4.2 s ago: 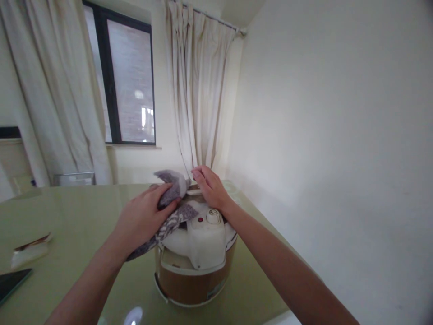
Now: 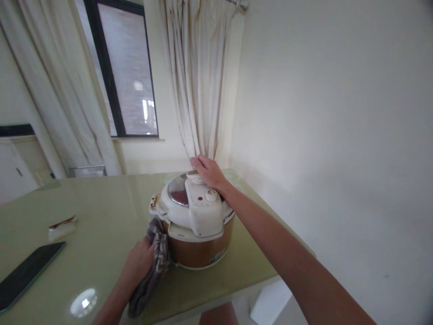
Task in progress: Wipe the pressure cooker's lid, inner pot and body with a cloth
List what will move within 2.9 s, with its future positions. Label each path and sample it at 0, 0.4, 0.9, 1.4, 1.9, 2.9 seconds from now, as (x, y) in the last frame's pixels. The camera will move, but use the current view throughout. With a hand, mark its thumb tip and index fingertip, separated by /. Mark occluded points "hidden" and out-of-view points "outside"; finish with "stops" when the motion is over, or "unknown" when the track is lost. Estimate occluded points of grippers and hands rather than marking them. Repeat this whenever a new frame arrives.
gray patterned cloth: (154, 262) (157, 300) (174, 187) (174, 181) (198, 163) (232, 178)
left hand: (160, 237)/(158, 245) (158, 251)/(154, 272) (186, 183)/(181, 163) (171, 233)/(161, 214) (181, 245)/(164, 216) (181, 242)/(162, 215)
right hand: (191, 158)/(193, 168) (228, 156)/(218, 161) (159, 209)/(171, 181) (163, 189)/(167, 175) (197, 168)/(195, 166) (231, 174)/(227, 177)

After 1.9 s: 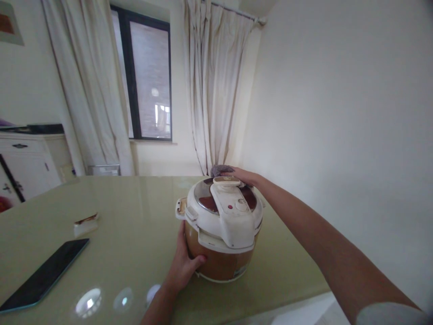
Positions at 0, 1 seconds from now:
gray patterned cloth: (221, 170) (253, 187)
right hand: (220, 175)/(216, 172) (253, 183)/(247, 185)

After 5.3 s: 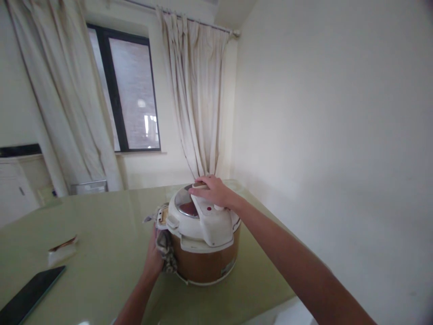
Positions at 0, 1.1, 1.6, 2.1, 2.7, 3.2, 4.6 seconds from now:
gray patterned cloth: (165, 246) (144, 253) (149, 245) (155, 235) (154, 230) (151, 228) hidden
white and gold pressure cooker: (202, 233) (188, 227) stops
left hand: (163, 227)/(163, 214) (154, 236)/(152, 229) unknown
right hand: (191, 189)/(195, 183) (169, 192)/(178, 186) (168, 188)/(177, 188) (171, 186)/(177, 189) (173, 187)/(176, 188) (172, 188)/(176, 189) (176, 175)/(173, 183)

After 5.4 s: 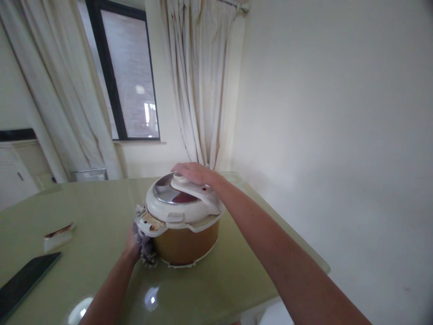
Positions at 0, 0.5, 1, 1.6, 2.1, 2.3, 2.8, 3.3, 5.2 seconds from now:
gray patterned cloth: (145, 242) (182, 248) (196, 246) (183, 245) (143, 239) (138, 231) (140, 235) (146, 235) (179, 197)
white and gold pressure cooker: (184, 218) (184, 218) (184, 218) (184, 218) (184, 218) (184, 218) (181, 216) (176, 213) (179, 212)
left hand: (155, 213)/(151, 211) (190, 250)/(176, 239) (219, 254)/(215, 243) (185, 258)/(183, 250) (152, 234)/(150, 227) (145, 230)/(144, 223) (150, 233)/(148, 226) (151, 233)/(152, 222) (196, 205)/(197, 195)
right hand: (174, 167)/(170, 173) (175, 168)/(172, 176) (174, 168)/(172, 175) (174, 168)/(173, 176) (173, 172)/(177, 178) (169, 174)/(182, 174) (171, 171)/(185, 170) (166, 170)/(179, 168) unknown

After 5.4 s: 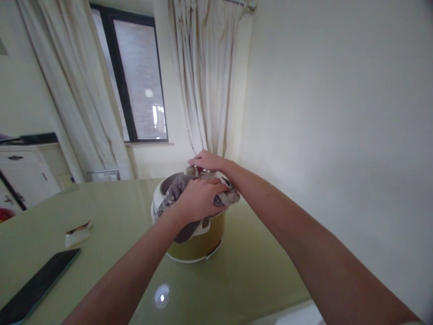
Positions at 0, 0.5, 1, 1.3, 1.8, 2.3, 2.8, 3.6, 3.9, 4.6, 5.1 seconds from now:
gray patterned cloth: (186, 200) (172, 201) (152, 239) (153, 233) (175, 194) (152, 228) (126, 149) (161, 211) (168, 249) (207, 255) (162, 234)
left hand: (223, 203)/(226, 193) (186, 190)/(181, 186) (153, 207)/(153, 204) (147, 213)/(148, 212) (186, 184)/(187, 180) (162, 221)/(152, 209) (153, 162)/(129, 147) (170, 221)/(166, 210) (179, 254)/(170, 253) (215, 271)/(221, 273) (173, 239)/(158, 231)
right hand: (187, 162)/(192, 170) (186, 165)/(190, 167) (190, 162)/(190, 166) (191, 162)/(191, 167) (190, 173)/(191, 169) (190, 163)/(191, 167) stops

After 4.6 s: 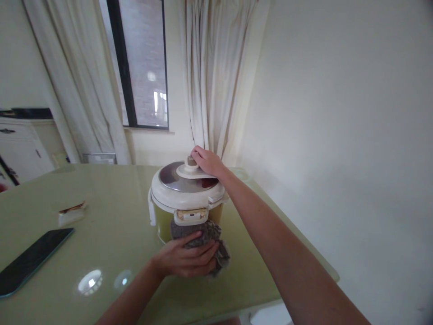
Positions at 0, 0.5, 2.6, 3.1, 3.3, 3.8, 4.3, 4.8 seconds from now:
gray patterned cloth: (202, 244) (158, 220) (139, 196) (176, 198) (175, 175) (141, 190) (152, 213) (174, 172)
left hand: (208, 260)/(214, 262) (169, 226)/(155, 217) (141, 191)/(138, 195) (178, 201)/(177, 187) (175, 169)/(172, 167) (149, 183)/(152, 185) (158, 215)/(154, 205) (178, 162)/(178, 164)

